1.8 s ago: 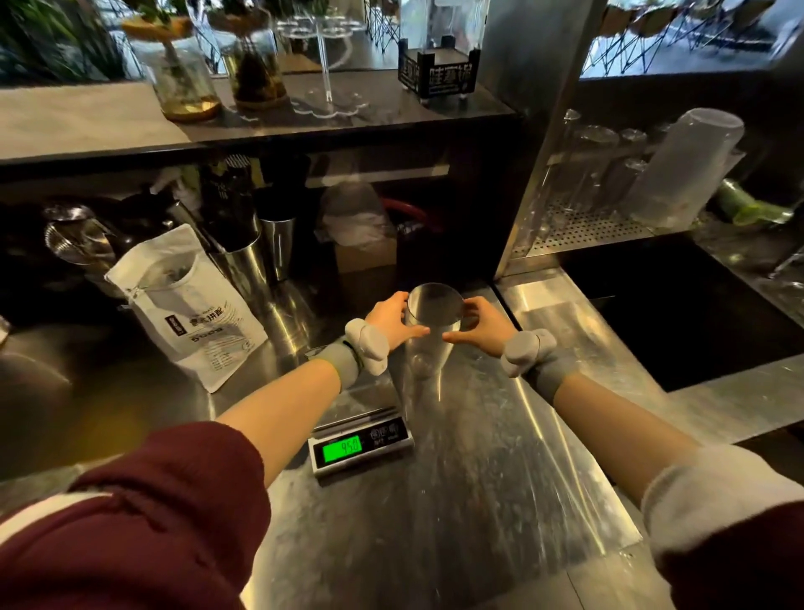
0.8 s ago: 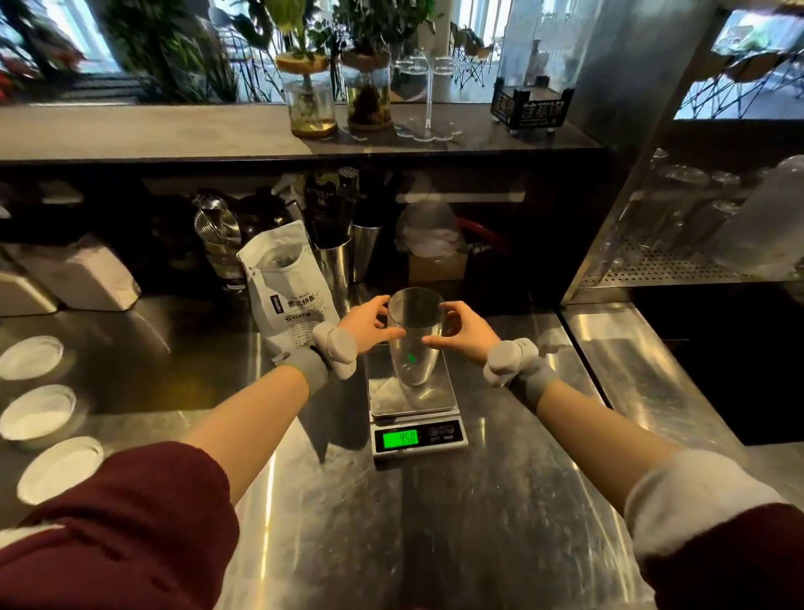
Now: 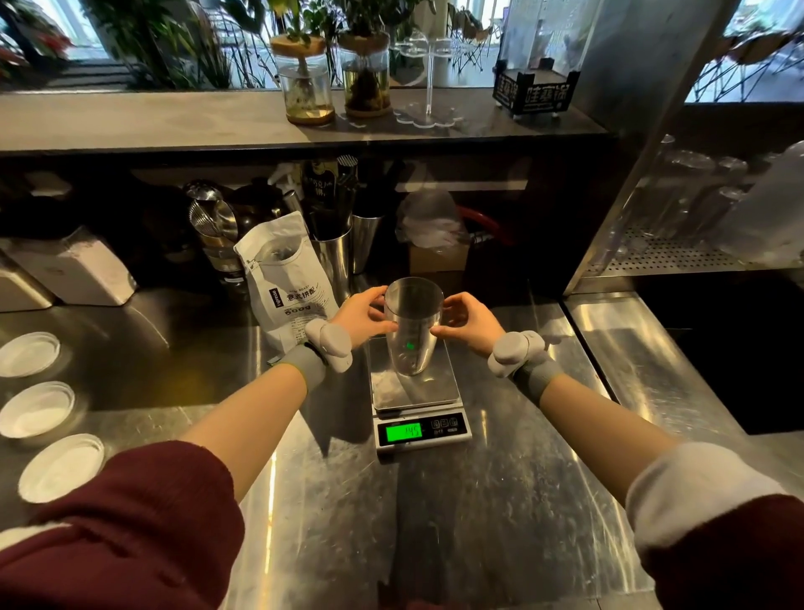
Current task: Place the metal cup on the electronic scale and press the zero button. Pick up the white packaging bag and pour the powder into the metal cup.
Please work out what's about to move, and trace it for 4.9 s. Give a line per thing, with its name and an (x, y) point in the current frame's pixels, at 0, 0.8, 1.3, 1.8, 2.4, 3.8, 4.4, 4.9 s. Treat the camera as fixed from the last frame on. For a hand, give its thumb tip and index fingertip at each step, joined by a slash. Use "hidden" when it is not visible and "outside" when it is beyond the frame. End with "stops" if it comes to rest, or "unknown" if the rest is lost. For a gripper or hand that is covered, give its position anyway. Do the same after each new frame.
white packaging bag: (288, 285) (288, 285) (288, 285) (288, 285) (288, 285) (335, 262) (415, 171) (482, 185)
left hand: (396, 327)/(388, 287) (356, 394)/(347, 377) (356, 401)/(350, 386) (347, 394)/(341, 378) (282, 337)/(279, 336) (305, 233)/(299, 253) (382, 126)/(383, 152) (463, 131)/(435, 124)
right hand: (431, 330)/(444, 305) (455, 422)/(458, 420) (455, 426)/(468, 418) (451, 407)/(462, 410) (349, 349)/(360, 337) (369, 229)/(365, 227) (439, 207)/(452, 189) (519, 172)/(518, 181)

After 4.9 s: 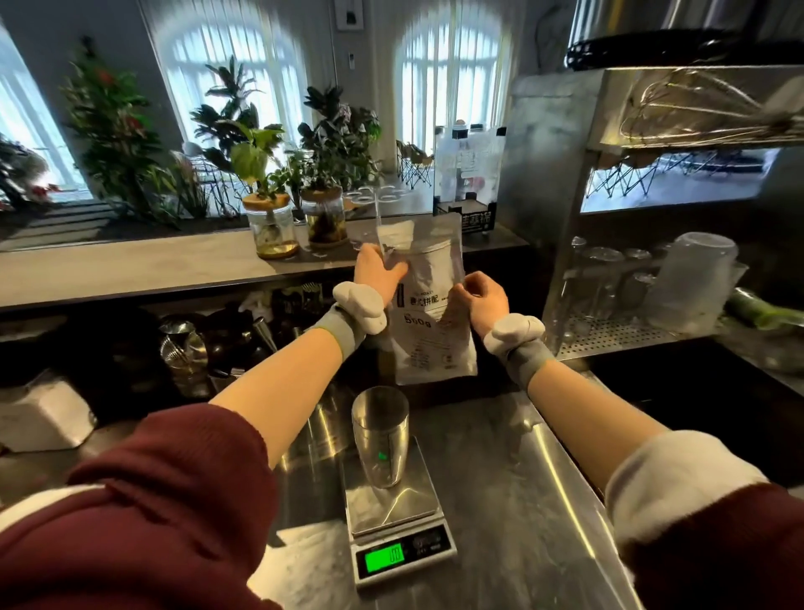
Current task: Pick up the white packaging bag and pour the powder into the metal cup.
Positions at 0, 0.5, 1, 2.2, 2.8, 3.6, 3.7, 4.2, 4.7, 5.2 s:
white packaging bag: (427, 302) (455, 336) (448, 339) (455, 309) (447, 330) (447, 337) (447, 337) (449, 336) stops
left hand: (403, 263)/(381, 259) (471, 255)/(434, 270) (430, 271)/(424, 272) (399, 301)/(401, 295) (381, 339)/(378, 332) (375, 356)/(365, 351) stops
right hand: (456, 289)/(457, 296) (467, 303)/(458, 310) (469, 322)/(473, 328) (503, 302)/(480, 299) (505, 308)/(476, 330) (499, 314)/(475, 332) (497, 314)/(475, 333) (499, 313)/(478, 329) (495, 308)/(474, 324) (491, 307)/(471, 321)

